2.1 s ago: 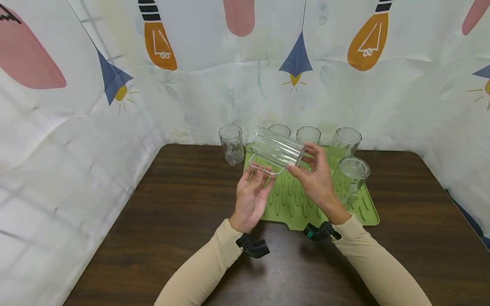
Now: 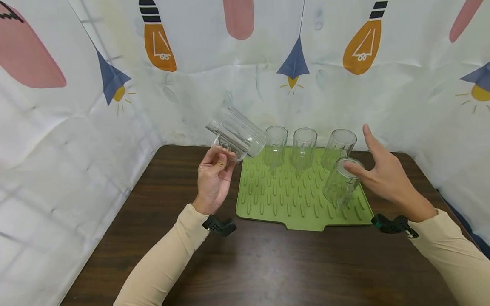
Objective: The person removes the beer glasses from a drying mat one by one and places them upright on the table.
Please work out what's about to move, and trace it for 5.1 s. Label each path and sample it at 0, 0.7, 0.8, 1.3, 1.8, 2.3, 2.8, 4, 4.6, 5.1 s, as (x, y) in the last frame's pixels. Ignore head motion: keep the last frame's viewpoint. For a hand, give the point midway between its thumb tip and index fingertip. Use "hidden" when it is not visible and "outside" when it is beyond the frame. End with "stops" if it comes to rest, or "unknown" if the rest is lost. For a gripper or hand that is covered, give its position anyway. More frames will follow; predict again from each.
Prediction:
clear glass beer mug: (237, 132) (212, 125) (211, 126) (198, 128) (193, 131) (197, 135) (203, 141) (209, 145) stops
left hand: (214, 151) (193, 144) (192, 145) (182, 145) (180, 146) (185, 148) (191, 153) (198, 158) (187, 149) (206, 144)
right hand: (351, 144) (376, 171) (376, 174) (367, 194) (353, 203) (348, 205) (348, 205) unknown

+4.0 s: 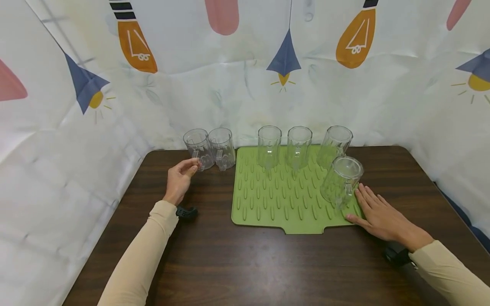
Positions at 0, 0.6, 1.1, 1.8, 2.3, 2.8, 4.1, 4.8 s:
left hand: (189, 163) (175, 156) (195, 150) (249, 161) (283, 175) (316, 192) (346, 203) (334, 202)

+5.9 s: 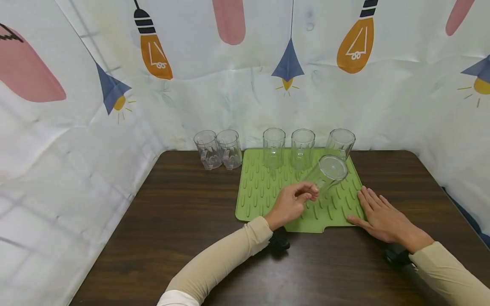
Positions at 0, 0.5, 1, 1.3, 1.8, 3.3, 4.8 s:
clear glass beer mug: (325, 176) (316, 173) (308, 172) (303, 171) (297, 170) (289, 172) (290, 169)
left hand: (310, 196) (300, 193) (293, 191) (289, 191) (282, 193) (278, 197) (281, 193)
right hand: (349, 207) (349, 206) (355, 193) (361, 179) (360, 168) (313, 165) (303, 171)

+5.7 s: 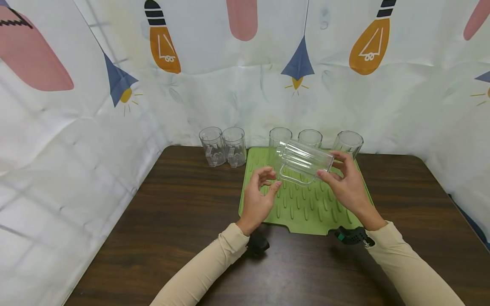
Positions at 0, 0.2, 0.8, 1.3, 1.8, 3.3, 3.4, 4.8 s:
clear glass beer mug: (304, 159) (304, 157) (299, 154) (296, 154) (294, 154) (271, 136) (268, 134) (214, 119)
left hand: (270, 176) (272, 177) (274, 173) (273, 172) (269, 171) (244, 156) (242, 155) (191, 138)
right hand: (319, 163) (319, 162) (314, 159) (311, 158) (308, 156) (341, 165) (348, 167) (356, 203)

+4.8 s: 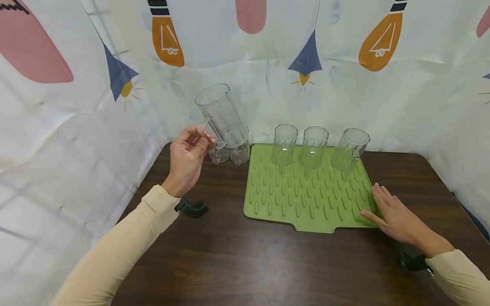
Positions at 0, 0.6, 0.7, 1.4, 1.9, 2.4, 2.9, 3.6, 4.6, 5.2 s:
clear glass beer mug: (221, 115) (194, 114) (192, 115) (179, 123) (182, 130) (189, 136) (194, 141) stops
left hand: (198, 134) (174, 131) (171, 132) (161, 136) (166, 143) (174, 148) (179, 153) (177, 154) (173, 133) (195, 124)

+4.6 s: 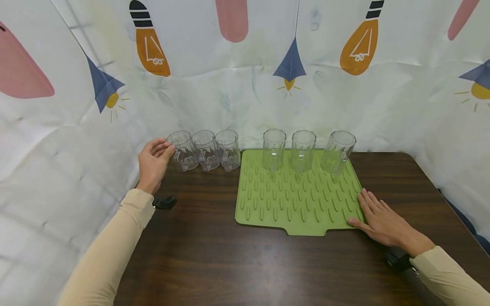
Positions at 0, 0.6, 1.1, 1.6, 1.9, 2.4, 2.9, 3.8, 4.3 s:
left hand: (161, 142) (183, 133) (213, 131) (251, 133) (271, 138) (299, 148) (320, 152) (331, 163) (340, 165)

